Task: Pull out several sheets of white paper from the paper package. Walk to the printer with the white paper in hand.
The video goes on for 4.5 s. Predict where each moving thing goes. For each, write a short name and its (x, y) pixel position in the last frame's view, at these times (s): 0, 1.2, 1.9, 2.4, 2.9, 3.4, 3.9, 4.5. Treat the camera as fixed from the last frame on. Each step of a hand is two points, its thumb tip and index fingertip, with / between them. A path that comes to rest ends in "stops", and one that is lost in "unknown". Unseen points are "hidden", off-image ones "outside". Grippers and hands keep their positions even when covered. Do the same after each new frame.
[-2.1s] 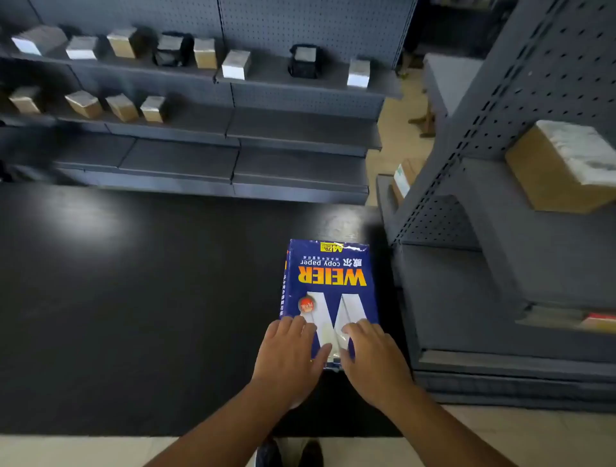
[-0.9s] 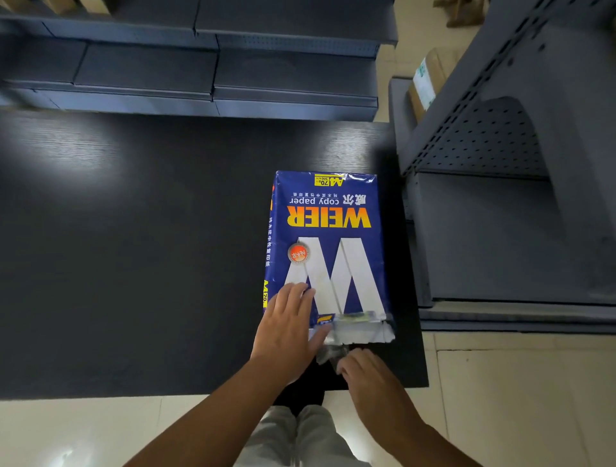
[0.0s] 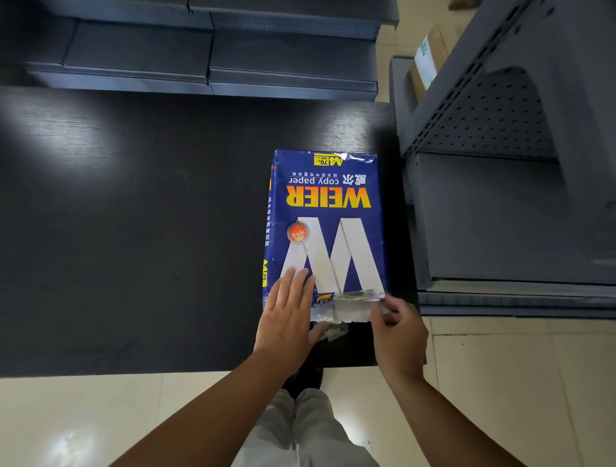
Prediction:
stack of white paper sheets: (348, 311) (329, 338) (355, 408) outside outside outside outside outside
left hand: (329, 320)/(310, 275) (289, 332)/(267, 306) (304, 430)/(280, 398) outside outside outside unknown
right hand: (376, 303)/(382, 296) (377, 339)/(380, 336) (406, 422)/(410, 381) outside outside outside outside outside

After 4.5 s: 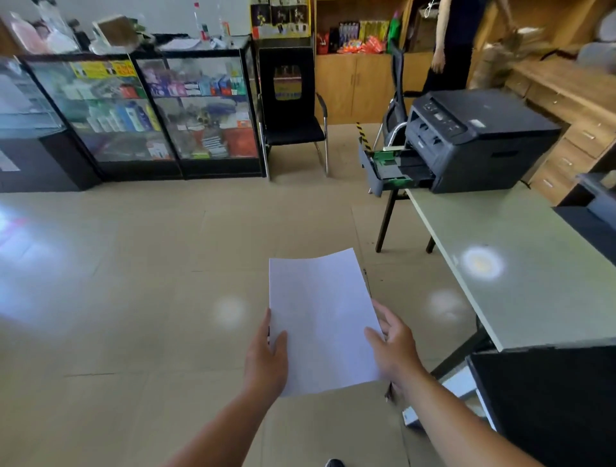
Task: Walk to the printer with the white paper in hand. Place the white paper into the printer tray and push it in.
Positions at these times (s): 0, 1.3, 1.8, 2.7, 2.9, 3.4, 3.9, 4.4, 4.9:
stack of white paper sheets: (322, 322) (324, 134) (362, 128) (387, 140) (391, 143) (390, 151) (392, 148) (400, 145) (400, 144)
left hand: (284, 333)/(271, 307) (304, 144)/(301, 135) (346, 134)/(349, 126) (377, 142)/(385, 140) (382, 144)/(391, 142) (380, 152)/(385, 153) (386, 148)/(392, 148) (386, 143)/(391, 146) (388, 142)/(389, 146)
right hand: (371, 332)/(368, 301) (346, 156)/(348, 142) (378, 153)/(385, 144) (386, 167)/(399, 168) (390, 170)/(403, 171) (388, 176)/(400, 178) (389, 174)/(402, 177) (405, 174)/(415, 178) (398, 181)/(395, 178)

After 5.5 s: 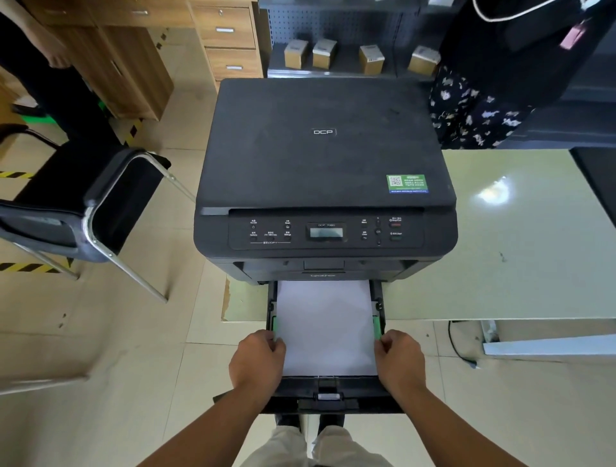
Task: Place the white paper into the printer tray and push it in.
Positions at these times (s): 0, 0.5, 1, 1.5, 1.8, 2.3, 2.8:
black printer paper tray: (326, 345) (327, 347) (322, 369) (323, 355) (329, 327) (320, 283) (321, 282)
left hand: (277, 338)/(278, 341) (281, 345)/(276, 335) (325, 433)/(320, 437) (308, 445)/(309, 422) (304, 402)/(305, 376) (286, 330)/(281, 300) (289, 336)/(281, 301)
right hand: (381, 344)/(382, 355) (382, 342)/(382, 355) (332, 435)/(349, 456) (345, 430)/(353, 443) (353, 395)/(355, 393) (360, 328)/(356, 299) (353, 320)/(357, 279)

